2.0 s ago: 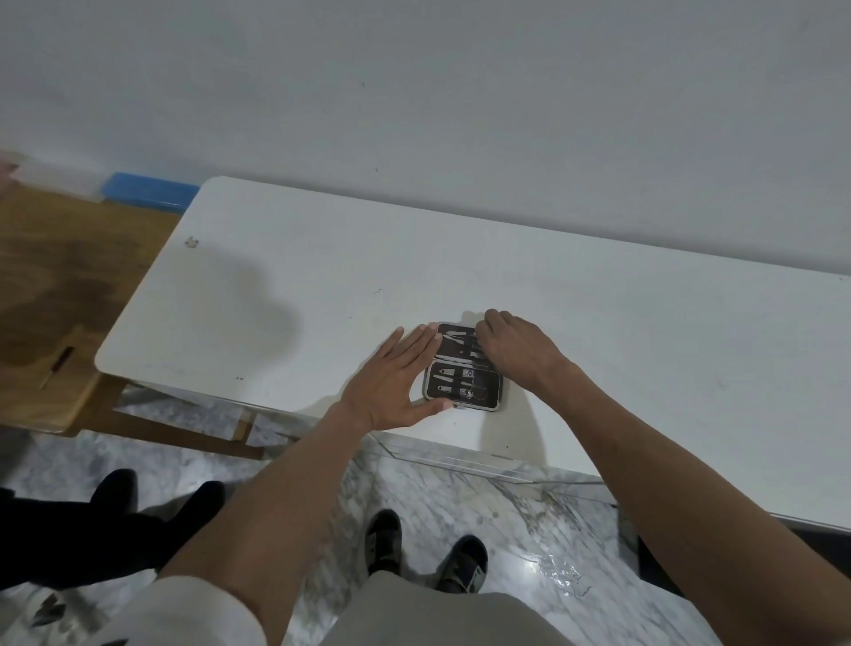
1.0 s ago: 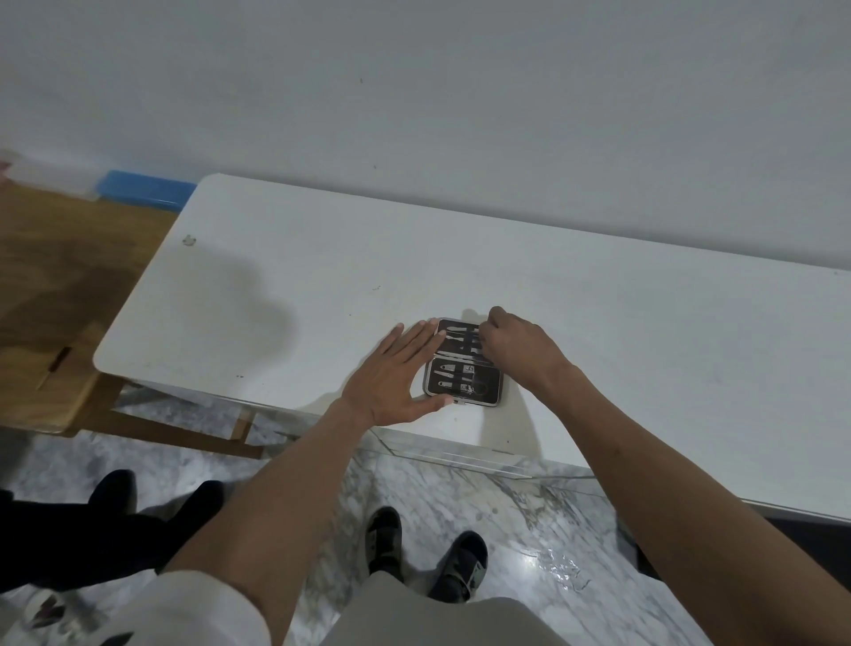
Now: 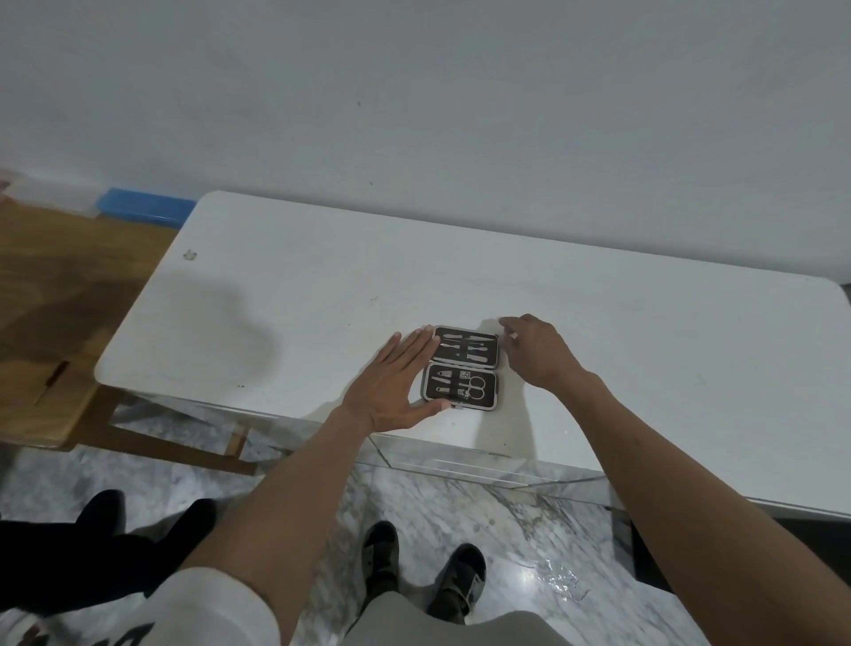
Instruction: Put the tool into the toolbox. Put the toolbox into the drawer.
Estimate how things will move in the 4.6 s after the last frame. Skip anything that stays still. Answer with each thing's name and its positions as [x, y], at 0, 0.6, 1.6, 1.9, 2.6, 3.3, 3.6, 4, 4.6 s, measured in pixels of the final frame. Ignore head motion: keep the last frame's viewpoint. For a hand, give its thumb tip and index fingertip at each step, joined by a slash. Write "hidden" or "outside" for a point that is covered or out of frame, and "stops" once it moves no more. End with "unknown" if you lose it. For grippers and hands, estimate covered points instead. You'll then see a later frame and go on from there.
checkered manicure tool case: [463, 368] [462, 367] [457, 385] stops
white drawer: [459, 459] [459, 459] [459, 459] [459, 459] [459, 459] [459, 459] [459, 459] [475, 463] [479, 497]
left hand: [446, 398]/[432, 334] [446, 398]/[430, 331] [445, 399]/[440, 342] [443, 395]/[441, 343] [442, 398]/[440, 344] [436, 448]/[419, 395] [455, 499]/[456, 471] [429, 472]/[446, 452] [413, 534]/[430, 529]
right hand: [506, 336]/[502, 322] [510, 331]/[494, 326] [482, 408]/[476, 397] [482, 413]/[473, 397] [475, 415]/[473, 398] [492, 457]/[489, 425] [511, 508]/[506, 478] [512, 490]/[498, 454] [508, 557]/[492, 537]

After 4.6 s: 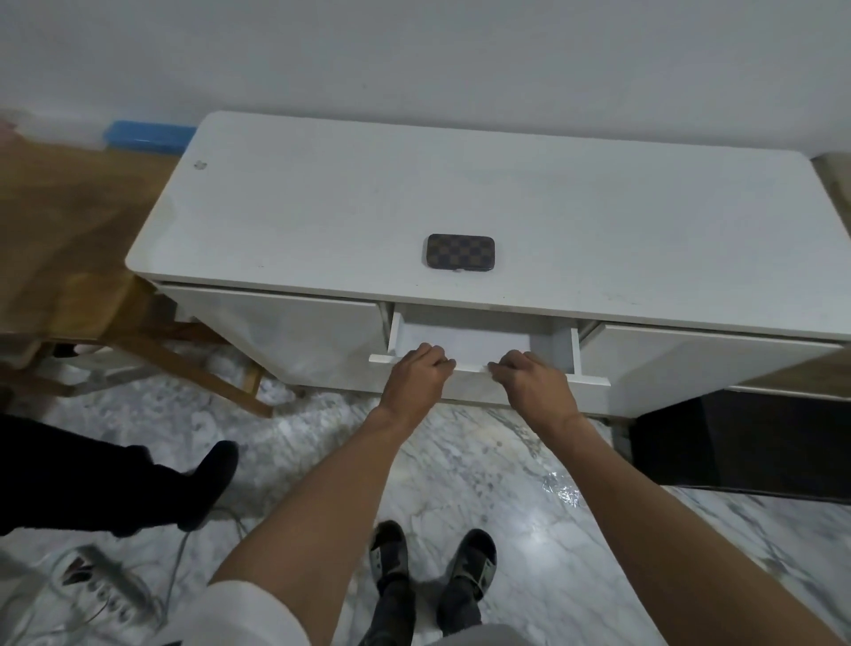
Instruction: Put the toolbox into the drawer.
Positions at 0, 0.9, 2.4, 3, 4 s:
checkered manicure tool case: [460, 252] [460, 252] [459, 353] [452, 375] [454, 374]
white drawer: [484, 360] [477, 385] stops
left hand: [427, 390]/[442, 379] [431, 348]/[405, 304] [424, 297]/[402, 251] stops
right hand: [513, 398]/[498, 382] [488, 366]/[484, 350] [466, 379]/[458, 339] [460, 391]/[449, 358] [462, 384]/[458, 351]

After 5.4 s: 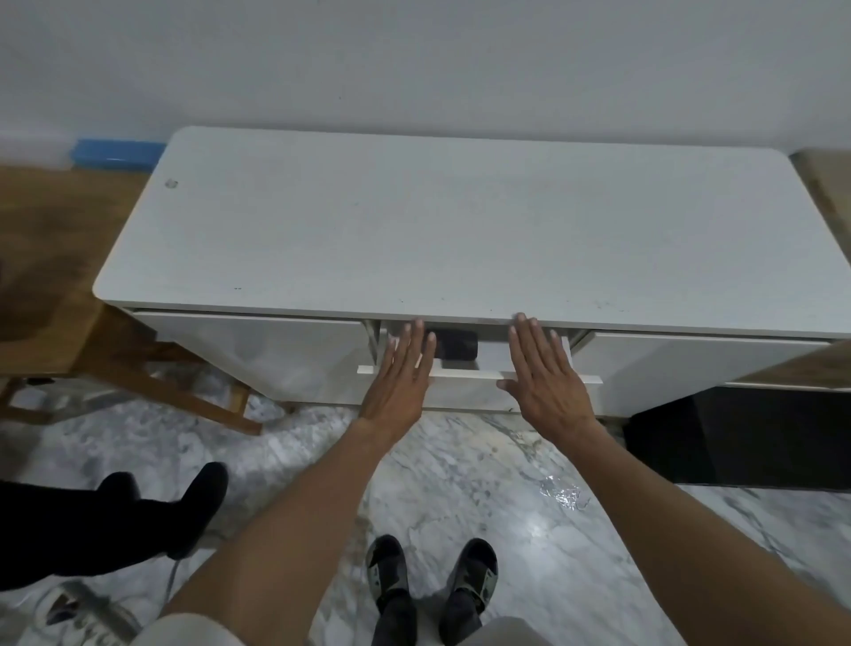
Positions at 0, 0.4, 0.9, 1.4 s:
white drawer: [479, 368] [473, 347] stops
left hand: [414, 376]/[427, 334] [428, 356]/[416, 293] [415, 330]/[413, 280] [400, 336]/[413, 280]
right hand: [503, 378]/[520, 329] [510, 359]/[521, 298] [522, 325]/[517, 288] [503, 338]/[515, 287]

